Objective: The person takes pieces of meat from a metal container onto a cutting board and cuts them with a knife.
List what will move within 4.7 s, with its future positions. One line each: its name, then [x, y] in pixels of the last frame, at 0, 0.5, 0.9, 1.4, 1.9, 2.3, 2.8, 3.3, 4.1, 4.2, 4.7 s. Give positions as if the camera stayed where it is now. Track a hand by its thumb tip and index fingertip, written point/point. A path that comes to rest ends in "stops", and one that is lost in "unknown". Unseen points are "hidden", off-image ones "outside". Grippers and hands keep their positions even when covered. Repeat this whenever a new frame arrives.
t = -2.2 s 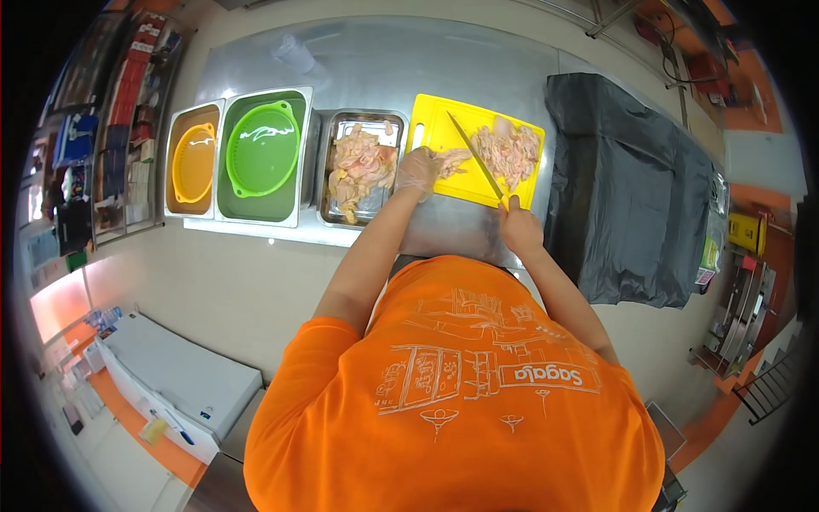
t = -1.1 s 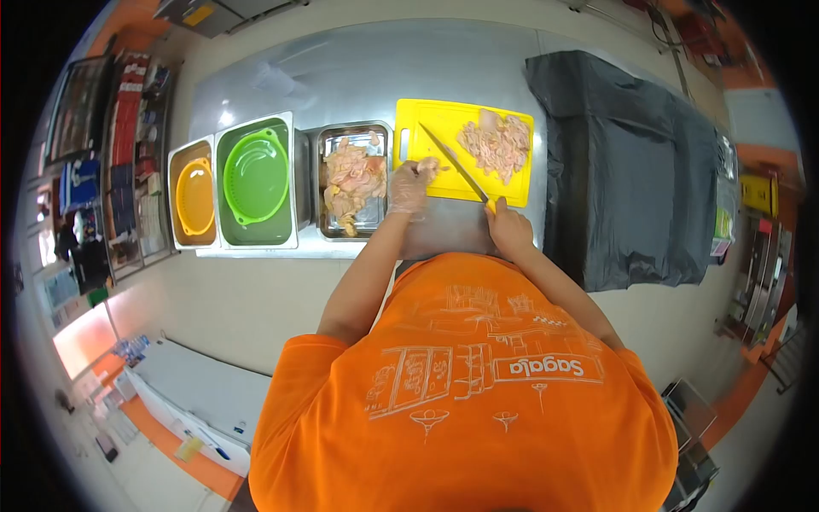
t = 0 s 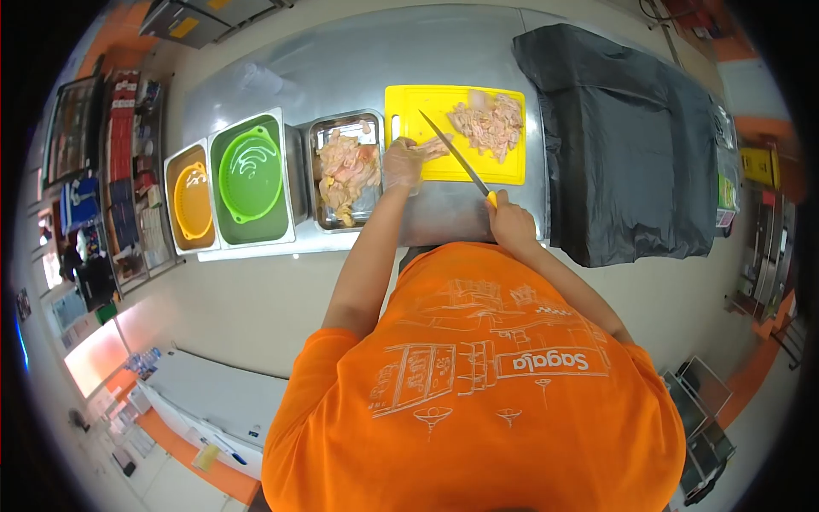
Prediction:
yellow-handled knife: [462, 163] [443, 153] [445, 156] [456, 161] [481, 154] [455, 170] [447, 165] [451, 165] [460, 157] [469, 151] [482, 149]
left hand: [419, 149]/[413, 147] [427, 156]/[416, 157] [429, 156]/[419, 156] [428, 156]/[419, 158] [447, 145]/[439, 146] [429, 151]/[422, 152] [426, 153]/[419, 155] [428, 149]/[419, 155] [410, 177]/[408, 164] [408, 166]/[406, 156] [416, 160]/[412, 143]
right hand: [489, 204]/[501, 204] [472, 190]/[484, 190] [474, 193]/[487, 191] [482, 199]/[494, 195] [498, 202]/[509, 201] [482, 210]/[493, 209] [474, 206]/[487, 205] [479, 201]/[494, 200] [480, 200]/[494, 197] [489, 197]/[503, 193] [495, 196]/[510, 195]

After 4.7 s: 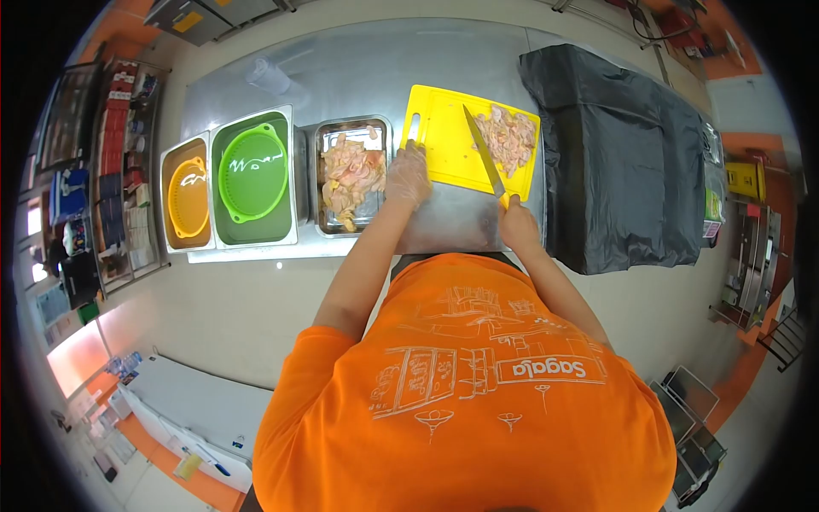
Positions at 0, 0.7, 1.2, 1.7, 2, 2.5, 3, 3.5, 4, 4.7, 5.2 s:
yellow-handled knife: [488, 160] [498, 160] [491, 171] [488, 178] [465, 167] [460, 173] [460, 173] [464, 167] [486, 190] [449, 178] [452, 179]
left hand: [424, 168]/[420, 151] [432, 194]/[420, 178] [431, 201]/[419, 184] [425, 203]/[416, 186] [417, 180]/[415, 175] [439, 170]/[437, 166] [337, 169]/[333, 171] [374, 138]/[370, 139] [443, 160]/[440, 141] [356, 164]/[349, 163] [334, 152]/[331, 155]
right hand: [500, 206]/[513, 205] [512, 207]/[524, 205] [503, 214]/[513, 215] [502, 225]/[514, 220] [477, 219]/[488, 205] [292, 331]/[287, 319] [486, 236]/[497, 229] [487, 223]/[496, 219] [498, 253]/[504, 255] [466, 231]/[476, 229] [466, 230]/[476, 229]

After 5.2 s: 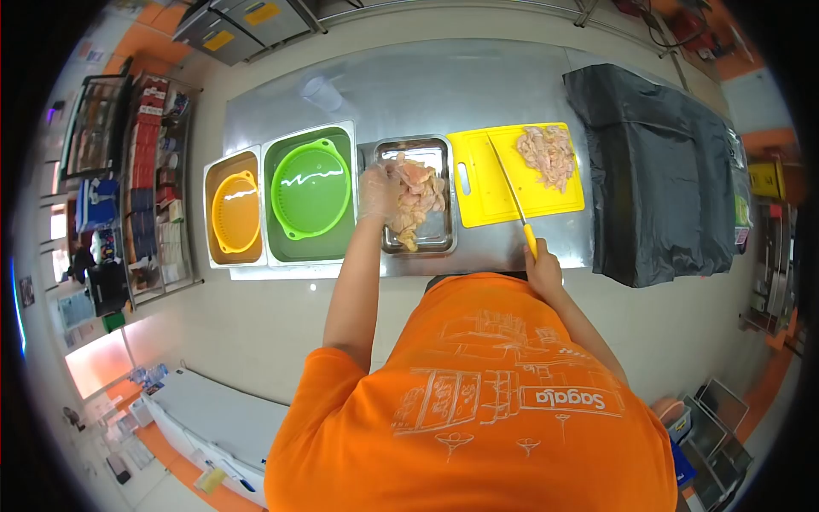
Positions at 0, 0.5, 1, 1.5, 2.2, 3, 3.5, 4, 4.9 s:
yellowish piece of raw meat: hidden hidden hidden [412, 224] [414, 224] [453, 192] [437, 197] [423, 193] [447, 222]
left hand: [400, 169]/[396, 173] [432, 201]/[420, 202] [403, 190]/[400, 191] [408, 219]/[401, 217] [416, 230]/[406, 228] [427, 189]/[420, 188] [407, 191]/[398, 192] [395, 178]/[390, 180] [431, 224]/[423, 229]
right hand: [527, 247]/[536, 246] [526, 251]/[535, 250] [525, 252]/[534, 250] [523, 248]/[533, 247] [521, 243]/[530, 242] [551, 232]/[554, 231] [552, 232]/[552, 227] [556, 233]/[558, 230] [560, 229]/[559, 221]

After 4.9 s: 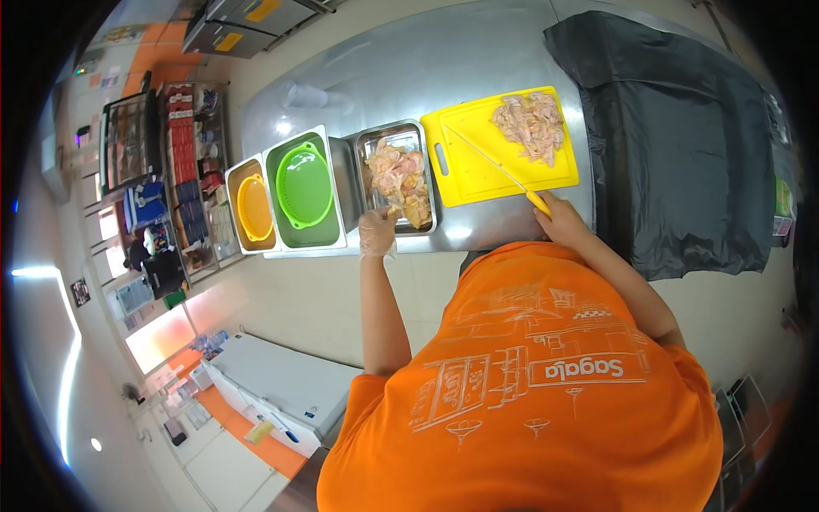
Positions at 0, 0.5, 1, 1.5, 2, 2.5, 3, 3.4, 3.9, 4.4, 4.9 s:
yellow-handled knife: [502, 166] [541, 159] [526, 168] [530, 156] [522, 172] [492, 155] stops
small strip of raw meat: [392, 211] [511, 162] [495, 166] [496, 158] hidden hidden hidden hidden hidden hidden hidden
left hand: [399, 212]/[395, 216] [509, 168]/[498, 168] [503, 167]/[493, 166] [499, 158]/[490, 157] [452, 211]/[446, 203] [393, 209]/[388, 207] [410, 204]/[405, 201] [407, 200]/[402, 203] [411, 200]/[408, 198] [410, 223]/[409, 223] [396, 214]/[396, 213]
right hand: [537, 211]/[540, 201] [567, 207]/[570, 197] [557, 214]/[565, 207] [561, 210]/[567, 201] [551, 217]/[557, 209] [500, 207]/[509, 191] outside outside [284, 507]/[274, 506] [525, 214]/[526, 209] [527, 210]/[538, 198]

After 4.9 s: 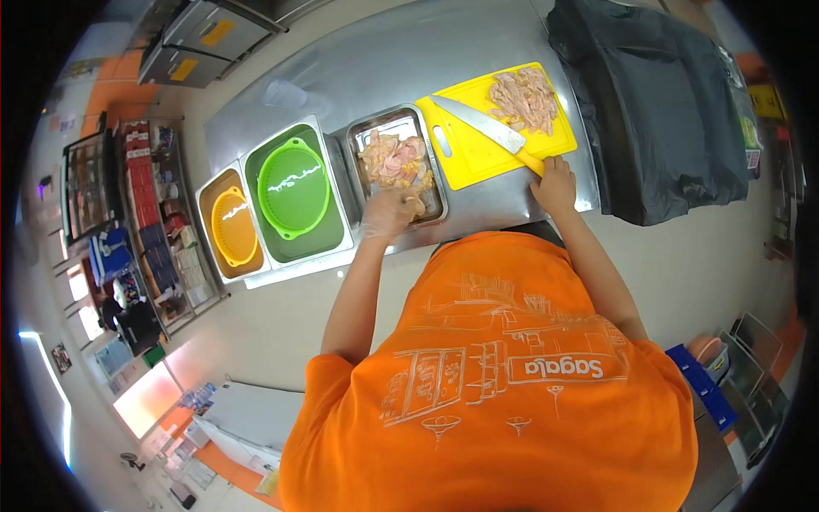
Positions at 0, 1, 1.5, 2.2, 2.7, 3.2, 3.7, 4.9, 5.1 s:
yellow-handled knife: [496, 133] [494, 136] [498, 139] [506, 145] [539, 141] [522, 130] [526, 137] [549, 159] [550, 169]
large flat piece of raw meat: hidden [384, 182] [378, 169] [453, 114] [479, 132] [491, 125] [477, 134] [484, 146] [483, 143]
left hand: [409, 200]/[407, 200] [378, 189]/[380, 183] [365, 175]/[373, 170] [438, 107]/[443, 104] [464, 157]/[456, 161] [492, 120]/[479, 127] [464, 135]/[466, 133] [468, 146]/[469, 152] [462, 149]/[459, 153]
right hand: [539, 178]/[547, 165] [533, 183]/[541, 180] [536, 187]/[544, 185] [542, 183]/[548, 179] [577, 178]/[582, 176] [572, 171]/[577, 167] [575, 171]/[579, 169] [589, 191]/[597, 192] [588, 201]/[597, 201]

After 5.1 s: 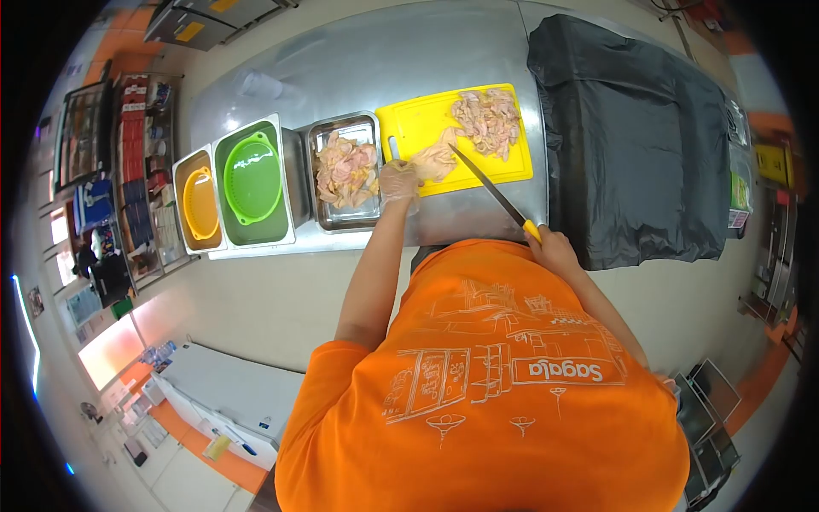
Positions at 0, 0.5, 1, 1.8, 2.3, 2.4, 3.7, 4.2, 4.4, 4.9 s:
yellow-handled knife: [498, 195] [496, 192] [495, 199] [503, 196] [493, 196] [493, 195] [479, 175] [485, 173] [496, 167] [499, 156]
large flat piece of raw meat: [435, 159] [434, 155] [437, 156] [442, 149] [440, 154] [441, 153] [427, 157] [431, 143] [427, 140] [441, 153]
left hand: [411, 162]/[409, 166] [402, 149]/[393, 146] [429, 148]/[420, 148] [435, 144]/[424, 148] [430, 156]/[424, 163] [430, 156]/[427, 160] [424, 158]/[417, 157] [416, 133]/[418, 132] [434, 126]/[434, 124] [431, 150]/[426, 147]
right hand: [526, 235]/[539, 236] [522, 237]/[536, 239] [522, 245]/[536, 250] [524, 243]/[537, 248] [518, 238]/[530, 242] [518, 238]/[531, 241] [506, 216]/[519, 219] [507, 217]/[520, 221] [514, 214]/[524, 218] [513, 212]/[521, 213]

